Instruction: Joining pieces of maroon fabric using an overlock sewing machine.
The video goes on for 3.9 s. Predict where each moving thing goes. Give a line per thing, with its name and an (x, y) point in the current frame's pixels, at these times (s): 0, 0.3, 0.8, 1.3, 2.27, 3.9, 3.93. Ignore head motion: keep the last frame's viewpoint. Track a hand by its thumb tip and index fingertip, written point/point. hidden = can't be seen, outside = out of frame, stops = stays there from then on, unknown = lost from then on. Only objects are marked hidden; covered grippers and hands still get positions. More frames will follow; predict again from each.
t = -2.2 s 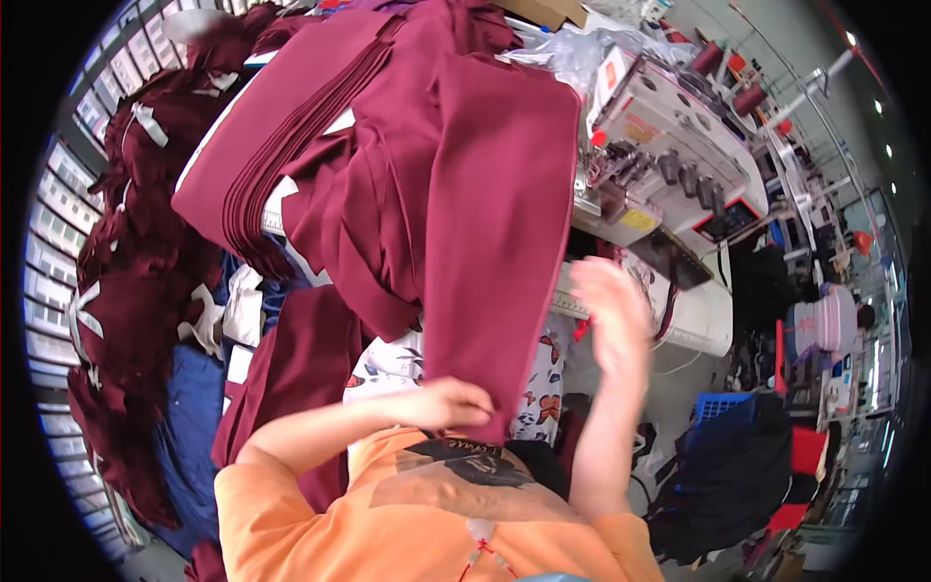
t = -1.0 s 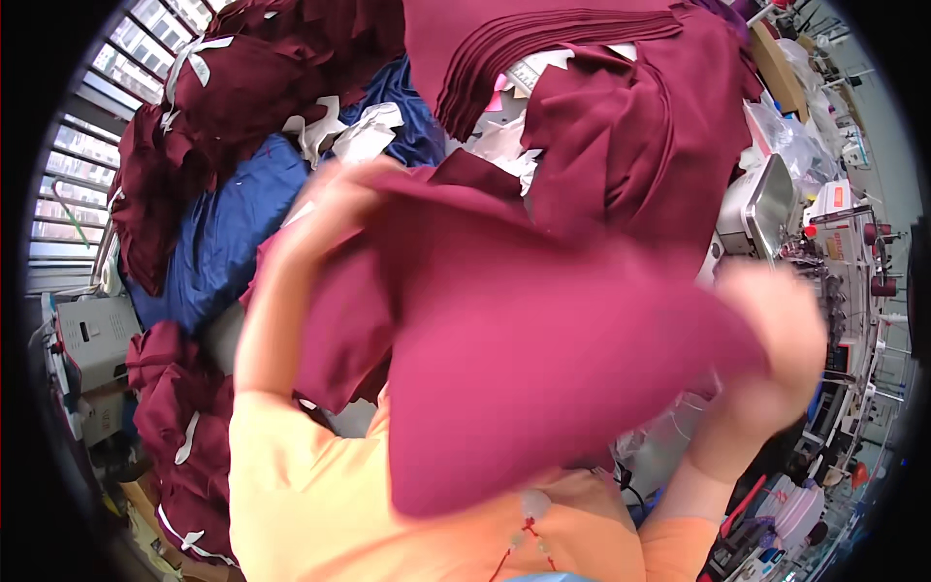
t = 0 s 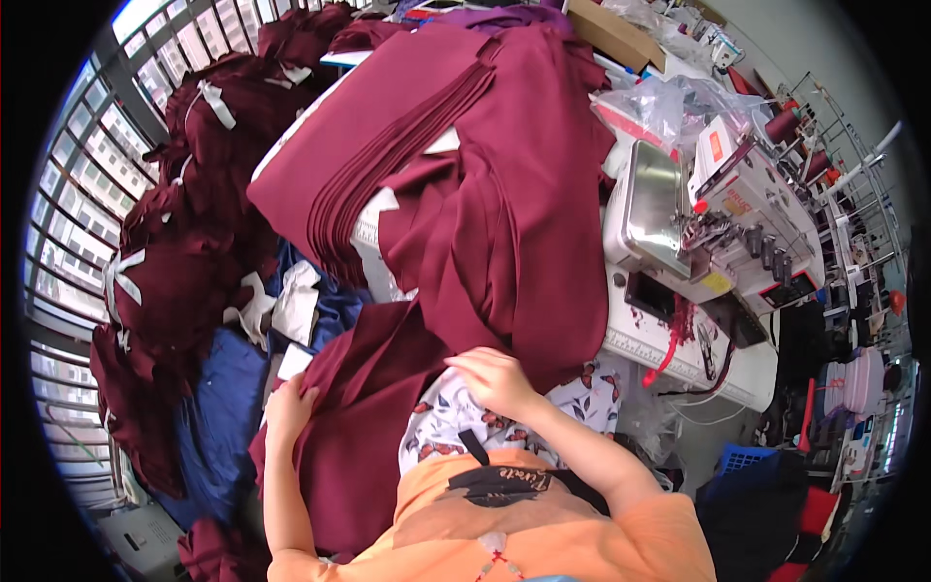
maroon fabric trouser panel: (356, 415) (370, 402) stops
maroon fabric trouser panel: (545, 218) (545, 218) (569, 204) (537, 196) (544, 265) (475, 273) (481, 274)
left hand: (317, 391)/(302, 369) (341, 213)/(339, 204) (497, 174)/(510, 139) (431, 9)/(433, 2) (466, 188)/(477, 163) (416, 189)/(407, 160) (415, 186)/(405, 153)
right hand: (466, 363)/(457, 357) (545, 300)/(556, 281) (652, 320)/(641, 318) (622, 346)/(610, 327) (572, 372)/(586, 368) (609, 380)/(604, 346) (611, 389)/(606, 356)

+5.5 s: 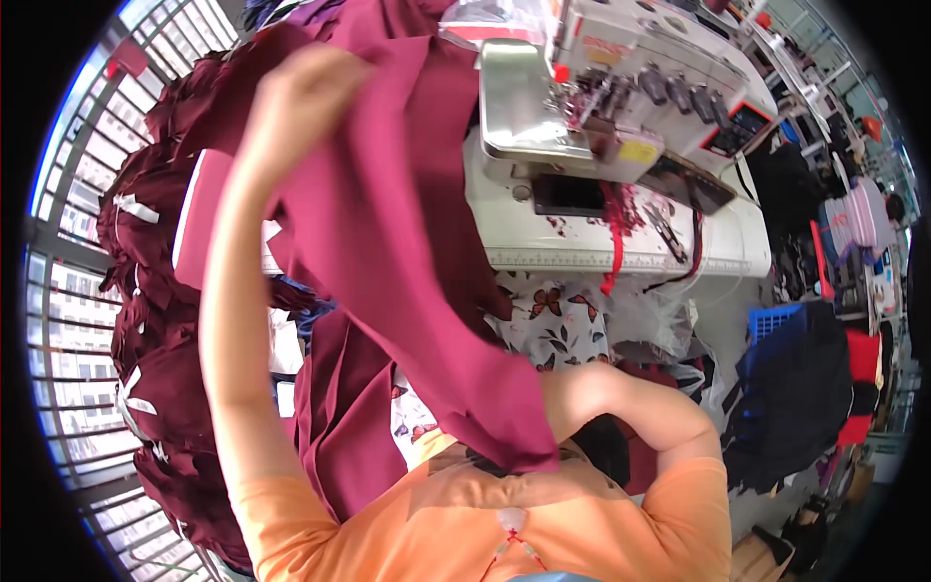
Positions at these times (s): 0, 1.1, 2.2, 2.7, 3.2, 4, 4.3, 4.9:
maroon fabric trouser panel: (400, 262) (412, 213) (361, 340) (239, 307) (280, 241) (395, 194) (396, 180) (467, 216)
left hand: (339, 84)/(338, 73) (375, 127)/(376, 128) (357, 243)/(333, 234) unknown
right hand: (526, 439)/(496, 429) (401, 26)/(407, 25) (392, 252)/(369, 238) (406, 379)/(386, 327) (452, 342)/(458, 318) (481, 242)/(489, 215) (423, 217)/(473, 220) (522, 245)/(521, 231)

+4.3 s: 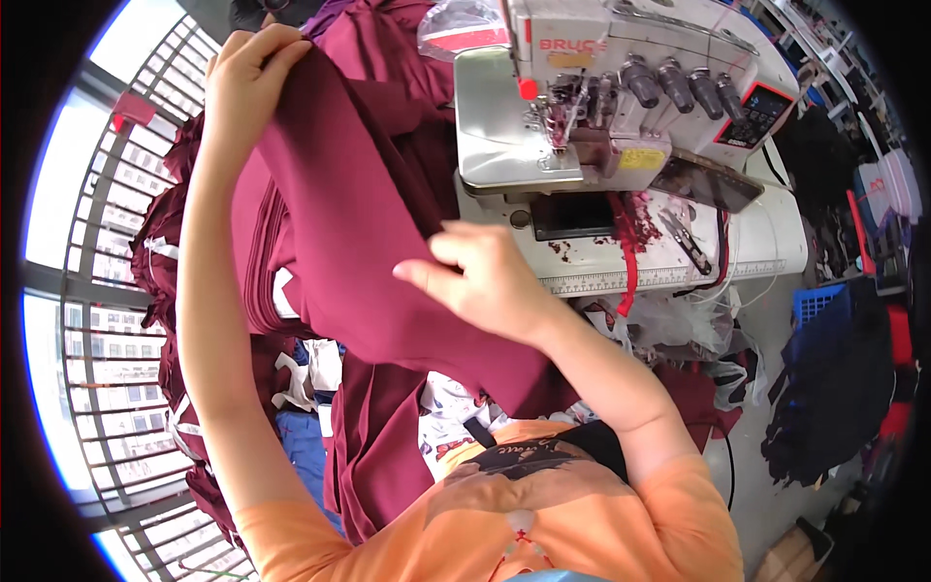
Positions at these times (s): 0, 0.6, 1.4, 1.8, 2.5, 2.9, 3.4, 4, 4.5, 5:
maroon fabric trouser panel: (378, 240) (465, 258) (451, 240) (459, 239) (463, 253) (455, 246) (464, 224) (455, 200) (455, 179) (453, 181)
left hand: (309, 43)/(306, 38) (542, 161)/(540, 152) (515, 205)/(543, 174) (543, 190)/(559, 156) (375, 358)/(424, 323) (363, 361)/(379, 330) (328, 330)/(356, 295) (293, 259)/(321, 226) (304, 158)/(325, 141) (349, 132)/(346, 112)
right hand: (411, 274)/(464, 269) (529, 278)/(529, 262) (514, 255)/(532, 272) (544, 237)/(540, 233) (570, 296)/(553, 279) (536, 289)/(537, 297) (537, 276)/(524, 273) (529, 296)/(520, 287) (531, 273)/(523, 269) (525, 273)/(518, 259)

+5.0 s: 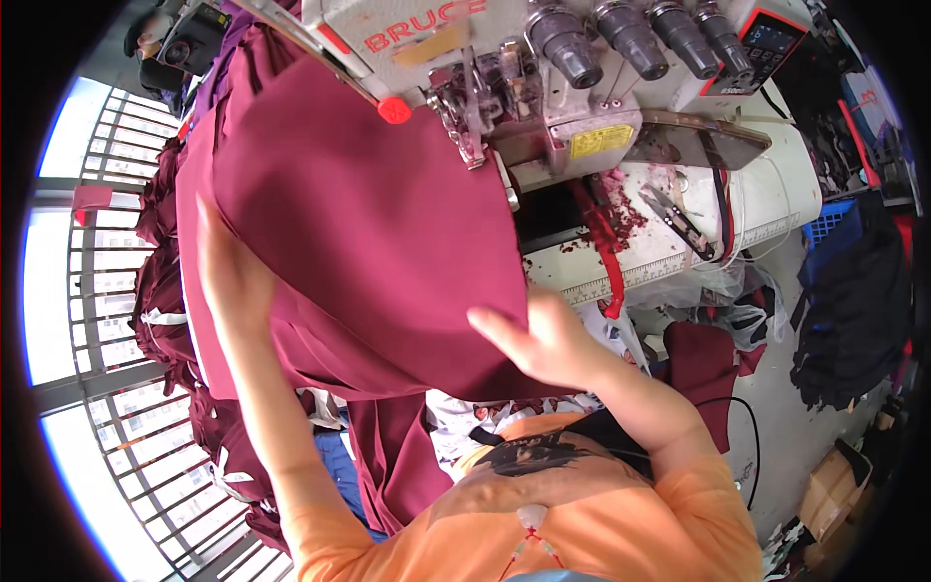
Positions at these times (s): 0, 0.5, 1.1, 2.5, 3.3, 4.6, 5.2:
maroon fabric trouser panel: (371, 226) (417, 274) (395, 254) (395, 238) (378, 224) (422, 303) (430, 312)
left hand: (246, 208)/(243, 177) (397, 395)/(429, 357) (337, 353)/(355, 310) (299, 289)/(291, 242) (236, 104)/(240, 93) (504, 415)/(532, 404) (502, 411)/(529, 399)
right hand: (480, 314)/(471, 293) (499, 442)/(491, 430) (491, 393)/(488, 378) (485, 373)/(482, 356) (478, 251)/(459, 245) (525, 419)/(524, 385) (537, 425)/(516, 379)

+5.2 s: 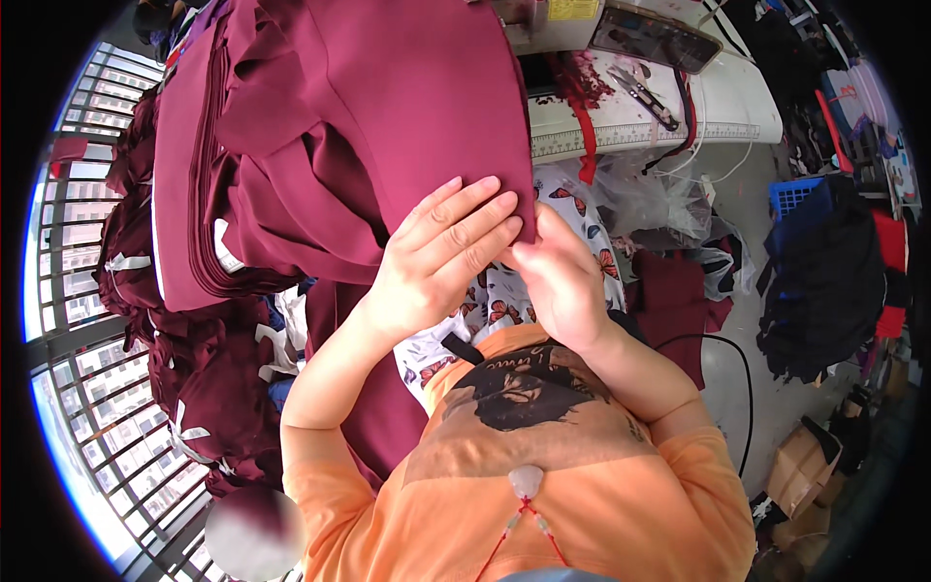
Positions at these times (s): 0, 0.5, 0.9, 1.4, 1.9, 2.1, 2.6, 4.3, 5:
maroon fabric trouser panel: (415, 116) (397, 83) (392, 45) (388, 17) (374, 6) (374, 6) outside (364, 173) (371, 241)
left hand: (478, 243)/(510, 216) (482, 266)/(501, 238) (482, 234)/(495, 202) (465, 115)/(480, 85) (456, 76)/(470, 48) (443, 71)/(464, 47) (410, 6)/outside (234, 54)/(230, 59) (400, 178)/(407, 157)
right hand: (519, 249)/(496, 197) (502, 70)/(467, 80) (466, 66)/(443, 61) (488, 50)/(463, 65) (503, 47)/(481, 74) (488, 57)/(483, 77) (479, 36)/(508, 64) (457, 328)/(485, 318) (526, 197)/(487, 174)

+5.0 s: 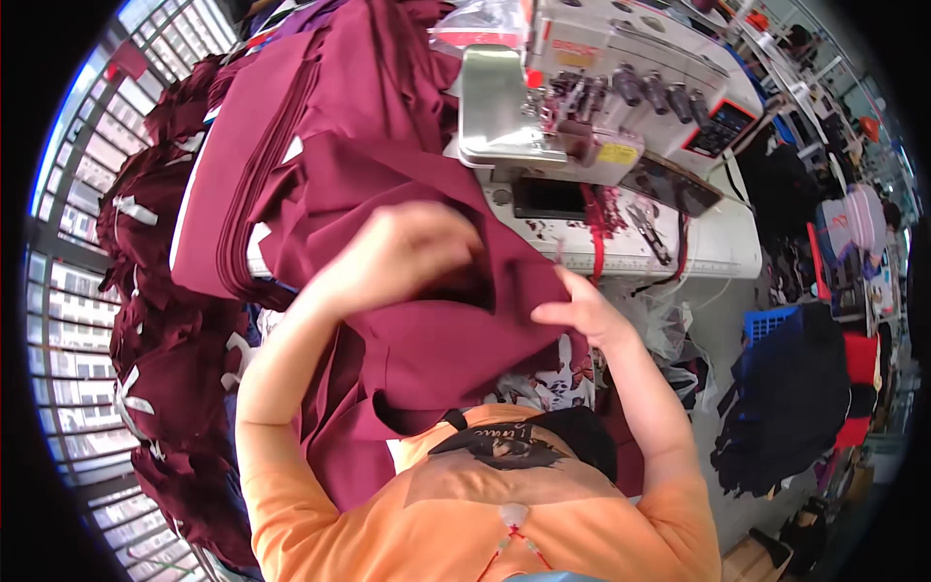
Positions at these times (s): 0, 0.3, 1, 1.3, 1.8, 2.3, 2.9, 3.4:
maroon fabric trouser panel: (415, 298) (415, 282) (453, 252) (454, 246) (479, 249) (463, 248) (454, 245) (456, 235)
left hand: (459, 257)/(467, 241) (369, 156)/(379, 135) (510, 136)/(510, 108) (514, 187)/(540, 159) (514, 200)/(538, 169) (427, 351)/(413, 337) (462, 348)/(435, 316) (374, 390)/(360, 350)
right hand: (547, 297)/(516, 271) (520, 267)/(528, 250) (530, 212)/(540, 190) (503, 266)/(490, 259) (533, 238)/(522, 222) (539, 175)/(517, 167) (542, 175)/(523, 161) (524, 183)/(510, 172)

